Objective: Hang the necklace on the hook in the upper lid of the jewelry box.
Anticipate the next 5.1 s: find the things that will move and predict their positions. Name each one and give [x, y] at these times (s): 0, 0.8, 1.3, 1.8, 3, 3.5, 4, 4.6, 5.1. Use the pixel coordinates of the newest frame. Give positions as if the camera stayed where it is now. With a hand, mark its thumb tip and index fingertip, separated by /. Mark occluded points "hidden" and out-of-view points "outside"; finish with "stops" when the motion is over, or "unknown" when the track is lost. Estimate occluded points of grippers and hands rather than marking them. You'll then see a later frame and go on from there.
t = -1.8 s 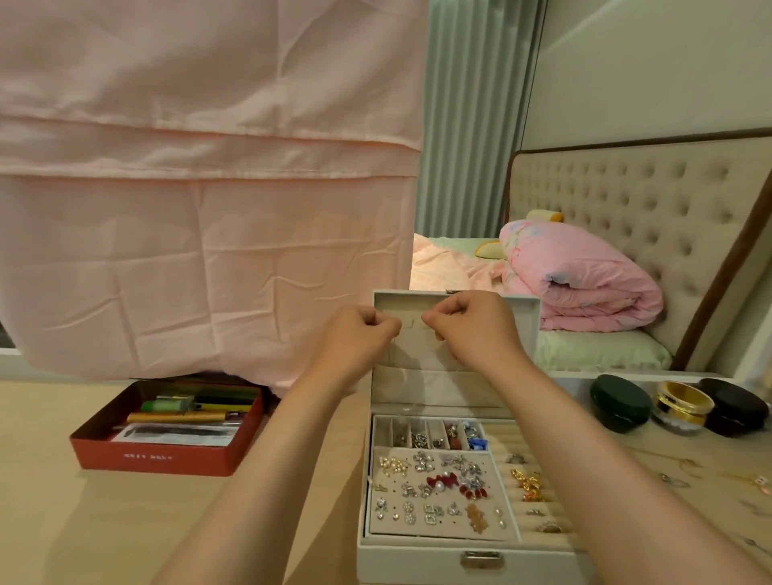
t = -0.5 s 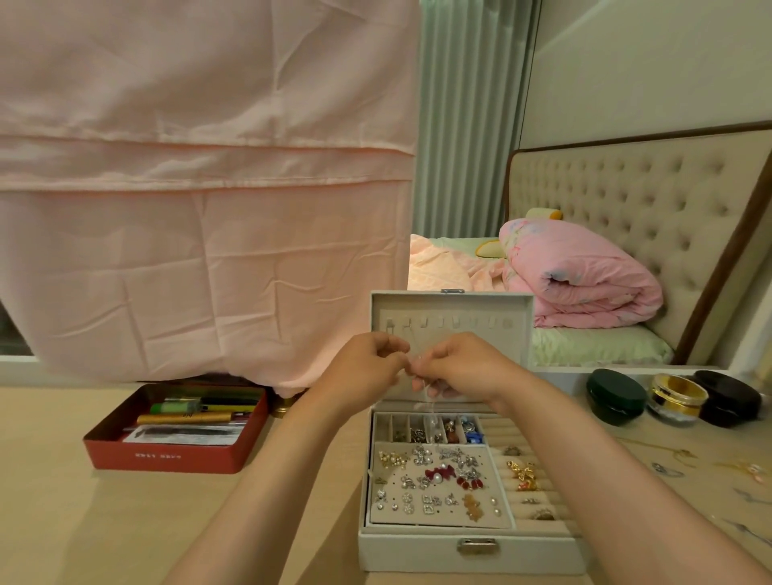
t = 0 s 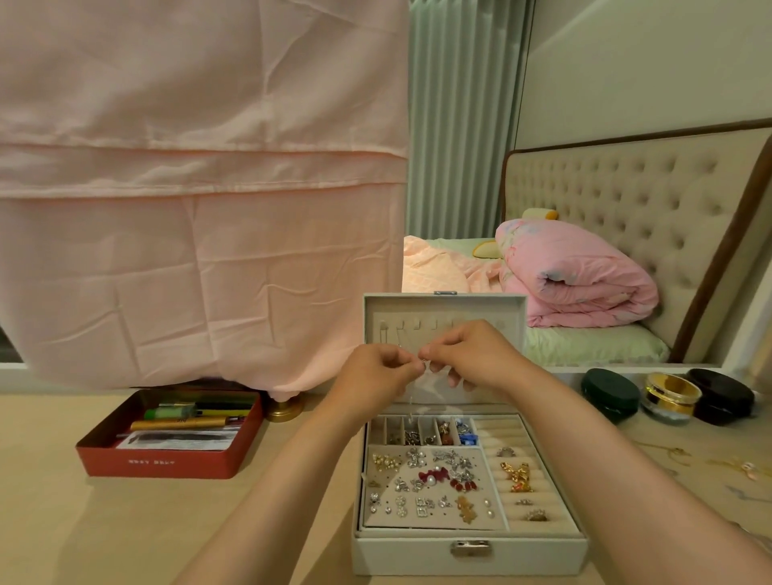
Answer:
thin silver necklace with small bead: [420, 362] [400, 344] [400, 338] stops
silver necklace with openwork pendant: [742, 530] [742, 530] [742, 530] [742, 530] [668, 487] [621, 459] [501, 315] [420, 322] [415, 341]
left hand: [422, 360]/[424, 367] [409, 379]/[406, 364] [430, 371]/[426, 347] [617, 452]/[616, 440] [641, 433]/[637, 442] [596, 353]/[607, 372] [471, 310]/[475, 325] [401, 319]/[394, 344] [405, 345]/[399, 363]
right hand: [423, 348]/[423, 356] [411, 341]/[408, 350] [442, 364]/[428, 352] [635, 469]/[623, 461] [647, 404]/[646, 422] [596, 369]/[585, 373] [517, 303]/[508, 317] [433, 308]/[436, 316] [427, 340]/[429, 349]

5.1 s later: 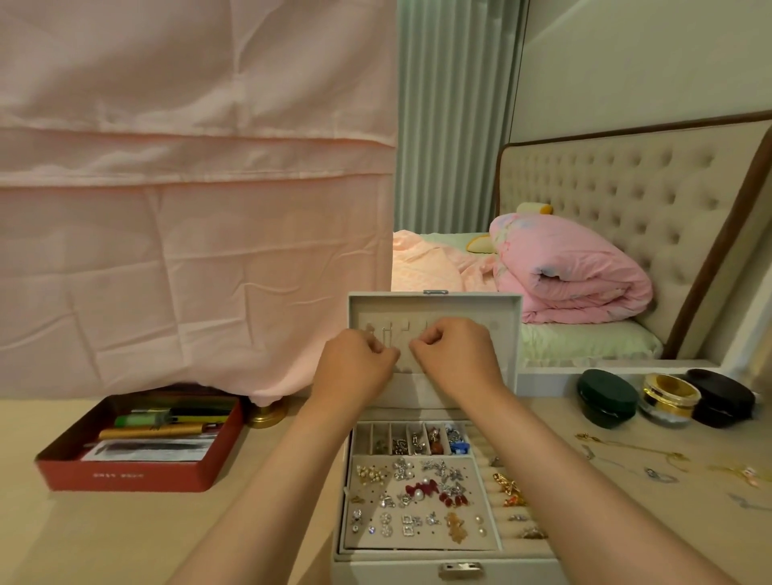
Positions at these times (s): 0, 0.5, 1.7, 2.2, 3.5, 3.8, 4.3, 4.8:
silver necklace with openwork pendant: [403, 343] [404, 366] [413, 348] [405, 347] stops
silver necklace with bead and small pendant: outside outside outside outside outside outside [710, 583] [640, 496]
left hand: [392, 347]/[386, 367] [389, 362]/[394, 357] [389, 381]/[400, 368] [399, 382]/[396, 362] [622, 511]/[621, 509] [645, 559]/[637, 552] [679, 527]/[667, 522] [604, 423]/[597, 424]
right hand: [416, 341]/[418, 351] [399, 371]/[397, 383] [422, 330]/[420, 338] [399, 360]/[402, 360] [670, 583]/[656, 558] outside/[655, 572] [668, 507]/[666, 520] [595, 398]/[601, 408]

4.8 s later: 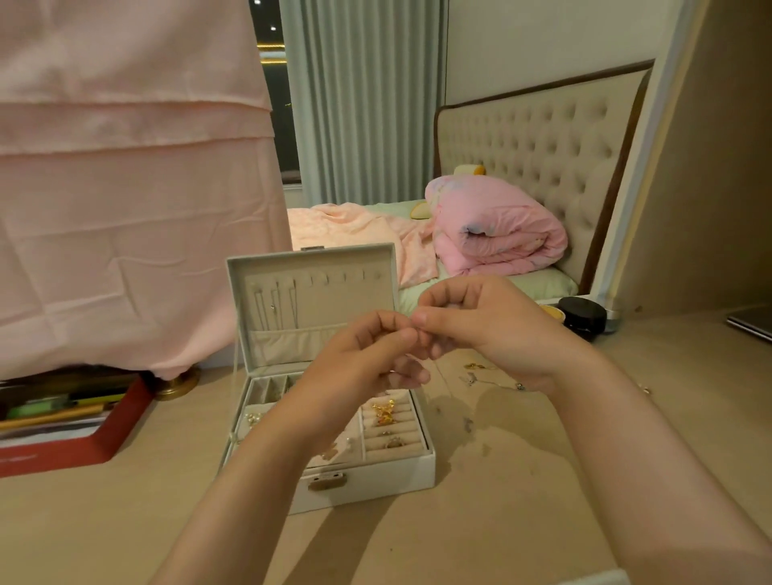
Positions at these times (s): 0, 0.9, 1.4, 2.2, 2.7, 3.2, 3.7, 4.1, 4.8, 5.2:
silver necklace with bead and small pendant: [452, 392] [280, 319] [283, 297] [304, 288] [304, 311] [315, 307] [308, 300] stops
left hand: [418, 337]/[422, 341] [268, 301]/[274, 313] [266, 285]/[268, 297] [286, 277]/[280, 298] [305, 298]/[310, 311] [294, 322]/[304, 309] [305, 333]/[304, 324] [307, 335]/[307, 315] [460, 362]/[465, 362] [481, 381]/[488, 377]
right hand: [413, 318]/[414, 324] [292, 336]/[286, 351] [313, 287]/[298, 301] [320, 263]/[320, 272] [303, 330]/[297, 335] [312, 291]/[315, 305] [313, 262]/[312, 277] [319, 330]/[310, 324] [477, 369]/[471, 366] [498, 378]/[498, 386]

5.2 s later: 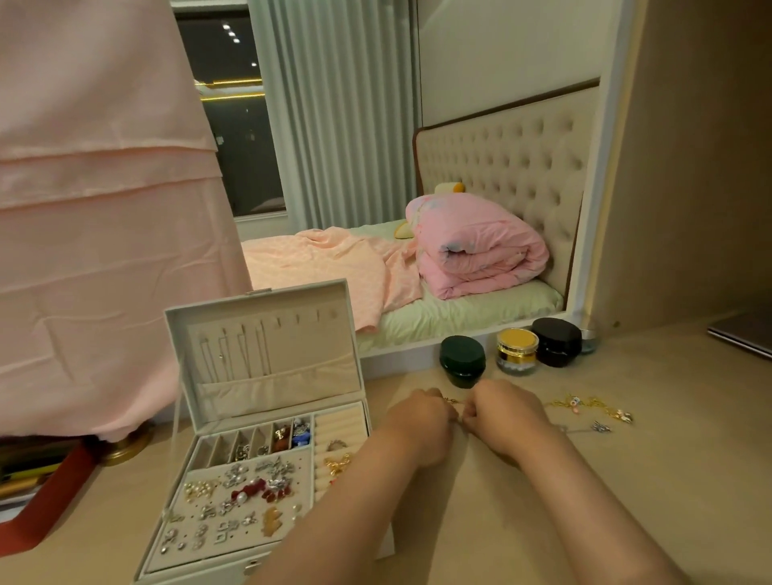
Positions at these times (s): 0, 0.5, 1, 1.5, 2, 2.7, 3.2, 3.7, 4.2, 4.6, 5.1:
silver necklace with oval pendant: [460, 417] [480, 418] [454, 422] [249, 404] [172, 420] [195, 394] [176, 430] [244, 324] [264, 319] [267, 340] [269, 344]
left hand: [450, 421]/[459, 414] [458, 404]/[460, 413] [398, 361]/[406, 374] [259, 373]/[271, 389] [205, 376]/[215, 389] [181, 378]/[181, 413] [203, 352]/[209, 376] [238, 319]/[238, 342] [252, 321]/[246, 352] [265, 348]/[267, 368] [251, 361]/[262, 353]
right hand: [469, 415]/[470, 424] [458, 388]/[461, 409] [431, 355]/[433, 369] [299, 386]/[293, 399] [223, 405]/[221, 414] [282, 358]/[278, 376] [230, 377]/[205, 382] [274, 316]/[270, 326] [285, 307]/[285, 314] [279, 360]/[277, 374] [270, 365]/[284, 383]

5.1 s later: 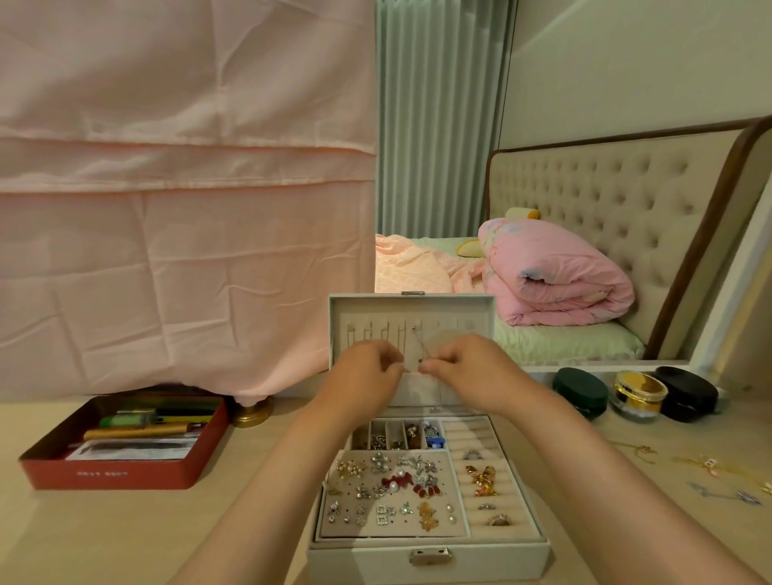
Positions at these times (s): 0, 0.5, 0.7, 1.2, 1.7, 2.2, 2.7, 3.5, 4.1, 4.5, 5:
gold chain necklace: [636, 449] [636, 449] [636, 449] [636, 449] [636, 449] [636, 449] [659, 471] [761, 454] [714, 449] [439, 388] [380, 397]
left hand: [402, 357]/[406, 351] [416, 385]/[408, 371] [415, 383]/[409, 372] [417, 381]/[416, 359] [560, 416]/[557, 409] [578, 451]/[575, 440] [544, 445]/[544, 444] [575, 396]/[586, 404] [481, 395]/[491, 405] [366, 350]/[379, 366] [380, 379]/[386, 364]
right hand: [421, 364]/[430, 384] [435, 307]/[433, 319] [431, 294]/[426, 298] [422, 379]/[413, 370] [595, 430]/[581, 423] [597, 447]/[574, 440] [580, 463]/[571, 461] [597, 409]/[596, 420] [554, 405]/[556, 421] [472, 353]/[471, 371] [414, 369]/[405, 389]

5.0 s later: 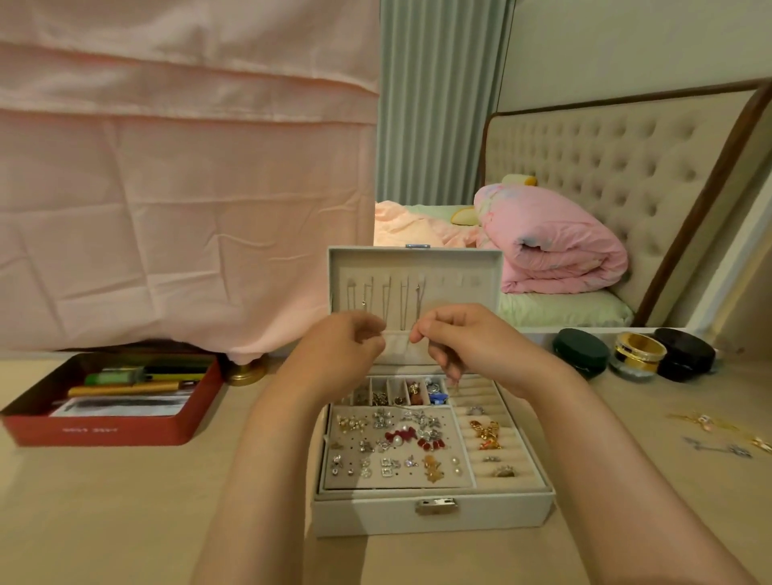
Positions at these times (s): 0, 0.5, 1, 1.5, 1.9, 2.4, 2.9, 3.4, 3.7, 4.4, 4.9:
gold chain necklace: [401, 335] [439, 295] [438, 275] [440, 271] [441, 287] [447, 303] [455, 294] [444, 303] [437, 302] stops
left hand: [384, 333]/[389, 319] [432, 296]/[427, 314] [427, 263]/[418, 281] [421, 266]/[415, 283] [424, 297]/[420, 316] [440, 323]/[453, 323] [427, 336]/[434, 311] [429, 339]/[423, 328] [430, 341]/[428, 324] [568, 353]/[565, 338] [663, 433]/[667, 417]
right hand: [420, 323]/[409, 343] [450, 286]/[450, 296] [447, 276]/[449, 285] [459, 266]/[454, 271] [455, 299]/[456, 316] [439, 331]/[434, 334] [452, 274]/[453, 279] [451, 272]/[447, 279] [440, 287]/[436, 287] [597, 355]/[586, 346] [691, 442]/[688, 439]

